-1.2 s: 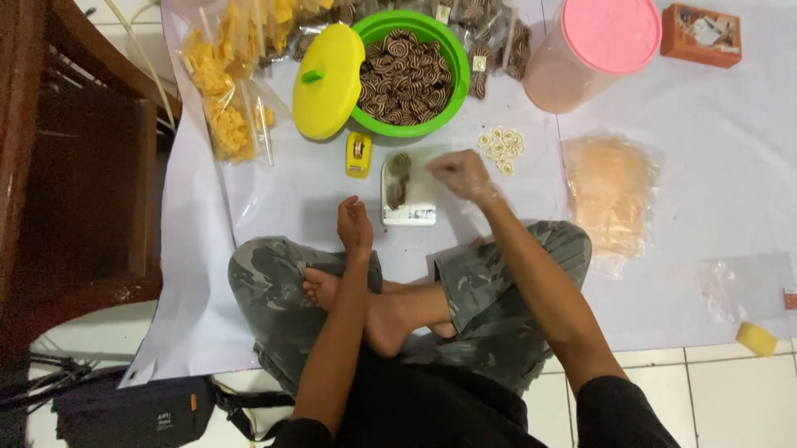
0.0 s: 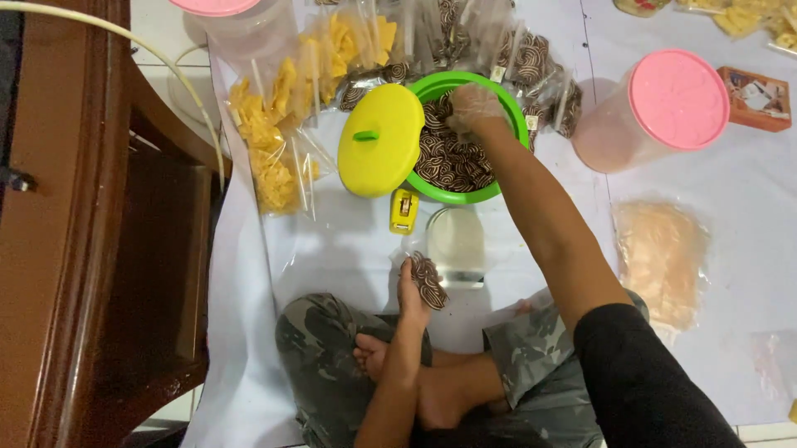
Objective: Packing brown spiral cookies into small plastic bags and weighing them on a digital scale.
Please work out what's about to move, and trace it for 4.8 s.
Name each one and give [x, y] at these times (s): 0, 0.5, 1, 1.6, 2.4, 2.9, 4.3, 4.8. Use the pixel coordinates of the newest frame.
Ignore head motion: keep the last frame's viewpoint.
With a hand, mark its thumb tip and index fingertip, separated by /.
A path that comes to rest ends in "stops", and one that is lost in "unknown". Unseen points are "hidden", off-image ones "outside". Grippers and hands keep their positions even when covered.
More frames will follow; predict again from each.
small clear plastic bag of spiral cookies: [426, 279] [423, 280] [434, 272] [491, 285] [452, 237] [452, 239] [439, 264] [432, 260]
brown spiral cookie: hidden [484, 121] [508, 232] [498, 274] hidden hidden hidden hidden
left hand: [407, 260]/[424, 258] [401, 263]/[418, 259] [406, 249]/[426, 246] [455, 261]/[474, 251] [424, 238]/[410, 228] [413, 248]/[398, 236] [419, 243]/[436, 242] [408, 246]/[426, 238]
right hand: [458, 123]/[462, 123] [477, 112]/[483, 124] [530, 232]/[511, 207] [540, 268]/[549, 222] [501, 236]/[504, 230] [502, 243]/[501, 237] [483, 126]/[470, 106] [486, 119]/[478, 112]

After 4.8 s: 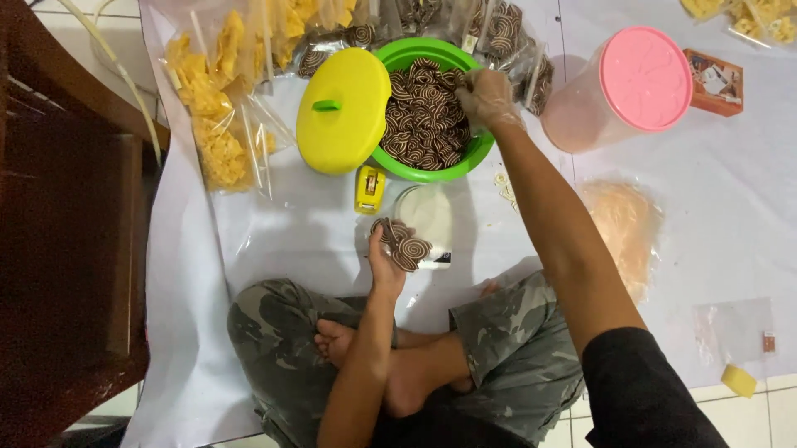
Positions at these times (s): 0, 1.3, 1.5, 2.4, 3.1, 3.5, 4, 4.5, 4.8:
small clear plastic bag of spiral cookies: [402, 244] [422, 225] [418, 219] [421, 214] [454, 200] [496, 311] [513, 340] [484, 351] [464, 357]
left hand: [378, 229]/[397, 221] [402, 208]/[392, 205] [401, 203]/[389, 198] [362, 238]/[363, 233] [382, 249]/[379, 240] [460, 282]/[485, 275] [509, 342]/[501, 317] [479, 340]/[472, 312] [447, 340]/[456, 311]
right hand: [465, 95]/[457, 86] [467, 214]/[460, 202] [465, 207]/[455, 202] [488, 234]/[488, 222] [480, 224]/[467, 227] [595, 321]/[575, 329] [565, 377]/[562, 348] [532, 397]/[525, 353] [512, 370]/[508, 348]

